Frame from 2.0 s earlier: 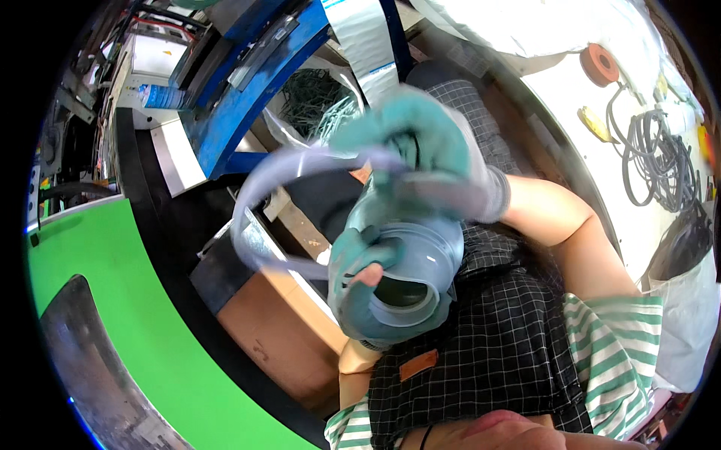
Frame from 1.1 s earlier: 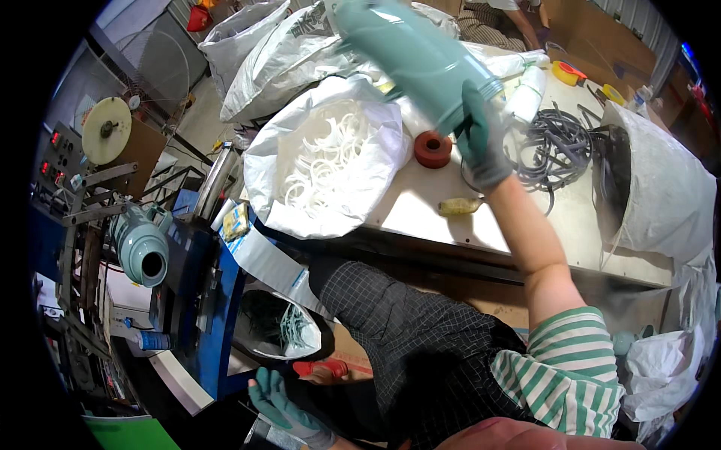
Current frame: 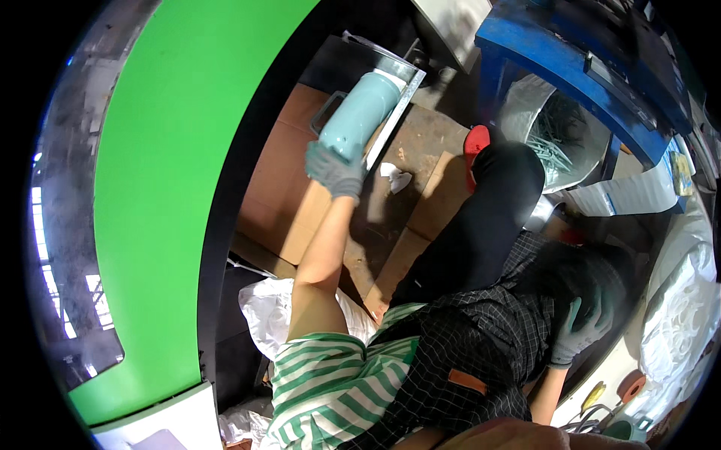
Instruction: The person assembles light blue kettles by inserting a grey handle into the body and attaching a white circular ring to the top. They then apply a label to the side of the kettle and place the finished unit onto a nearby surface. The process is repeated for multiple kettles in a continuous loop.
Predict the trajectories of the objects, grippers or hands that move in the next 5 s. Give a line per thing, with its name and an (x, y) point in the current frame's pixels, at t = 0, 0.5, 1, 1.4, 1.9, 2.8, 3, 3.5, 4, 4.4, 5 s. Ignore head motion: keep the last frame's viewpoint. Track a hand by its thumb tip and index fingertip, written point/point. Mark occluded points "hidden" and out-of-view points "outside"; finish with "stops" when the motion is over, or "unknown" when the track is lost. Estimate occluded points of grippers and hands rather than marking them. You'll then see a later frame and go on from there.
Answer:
light blue kettle: (358, 116) (363, 120) (368, 105) (582, 211) (564, 285) (561, 282) (545, 289) (551, 281) (602, 243) (573, 295) (583, 299)
left hand: (359, 148)/(316, 142) (336, 140)/(306, 151) (354, 130)/(341, 119) (485, 211)/(499, 187) (557, 282)/(571, 249) (528, 302)/(549, 289) (513, 326)/(534, 313) (528, 321)/(547, 313) (559, 287)/(613, 221) (535, 335)/(593, 278) (556, 293)/(612, 254)
right hand: (581, 300)/(600, 289) (580, 302)/(599, 291) (578, 295)/(604, 286) (542, 269)/(573, 236) (550, 323)/(583, 301) (528, 283)/(573, 261) (528, 309)/(567, 273) (536, 314)/(574, 262) (564, 291)/(634, 239) (678, 299)/(677, 306) (678, 288)/(685, 285)

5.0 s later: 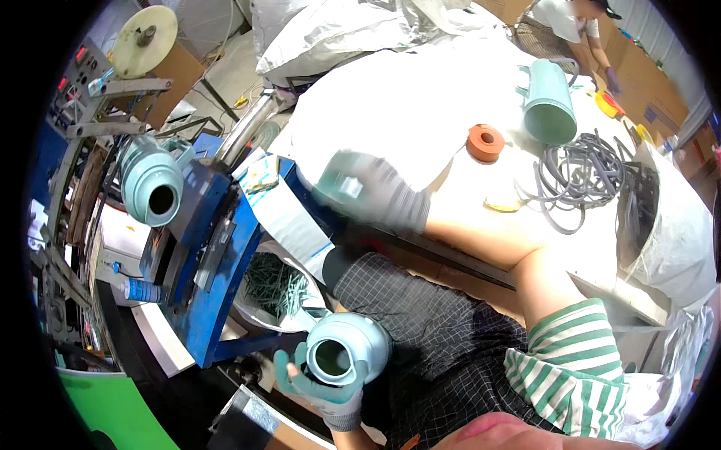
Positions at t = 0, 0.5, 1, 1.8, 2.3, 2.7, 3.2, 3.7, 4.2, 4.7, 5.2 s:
light blue kettle: (347, 349) (325, 373) (332, 350) (338, 365) (338, 365) (338, 365) (357, 352) (343, 356) (353, 358) (368, 344) (347, 174)
white plastic ring: (350, 187) (320, 383) hidden hidden hidden hidden hidden hidden hidden hidden hidden
small blue and white label: hidden hidden hidden (296, 267) (296, 267) (296, 276) (292, 329) (292, 381) (313, 372) (314, 321) hidden
left hand: (359, 356)/(287, 360) (338, 371)/(314, 371) (308, 378)/(293, 372) (296, 374)/(274, 348) (303, 279)/(288, 263) (305, 288)/(300, 280) (328, 353)/(326, 353) (300, 384)/(303, 378) (321, 369)/(316, 376) (311, 356)/(290, 351) (209, 222)/(173, 208)
right hand: (329, 196)/(325, 185) (349, 387)/(319, 370) (336, 385)/(323, 371) (318, 237)/(318, 242) (313, 253)/(308, 245) (315, 246)/(309, 249) (431, 299)/(415, 307) (455, 365)/(429, 292) (462, 364)/(436, 302) (475, 358)/(433, 286) (488, 204)/(463, 168)

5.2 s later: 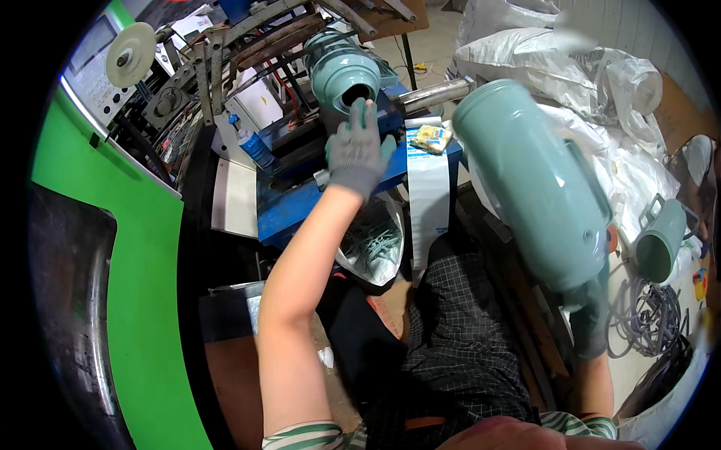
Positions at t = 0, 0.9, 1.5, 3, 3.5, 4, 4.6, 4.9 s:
light blue kettle: (532, 186) (351, 68) (368, 75) hidden hidden hidden hidden hidden
light blue kettle: (342, 72) (412, 330) (414, 331) (407, 344) (402, 327) (411, 340) (400, 358) (391, 350)
grey curved handle: hidden hidden hidden (432, 278) (448, 338) (338, 227) (462, 263) (386, 240)
left hand: (391, 139)/(369, 106) (398, 333)/(381, 328) (398, 365)/(382, 361) (418, 323)/(415, 299) (429, 355)/(419, 305) (334, 255)/(350, 257) (429, 329)/(432, 311) (347, 297)/(362, 305)
right hand: (595, 277)/(591, 243) (346, 75)/(381, 74) (526, 239)/(547, 220) (425, 382)/(437, 324) (440, 365)/(461, 293) (470, 366)/(521, 261) (463, 368)/(457, 301) (456, 341)/(465, 273)

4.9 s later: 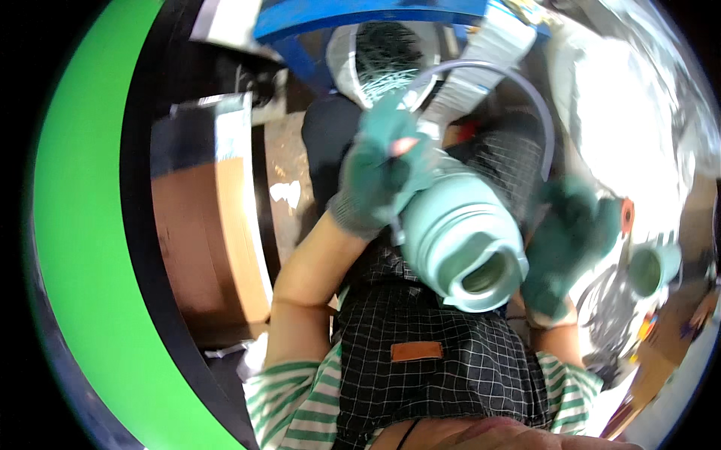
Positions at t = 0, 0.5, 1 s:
grey curved handle: (490, 67) (428, 90) (472, 83)
left hand: (393, 123)/(407, 143) (436, 264)/(440, 237) (428, 264)/(428, 220)
right hand: (524, 249)/(554, 166) (496, 156)/(483, 121) (541, 158)/(528, 131)

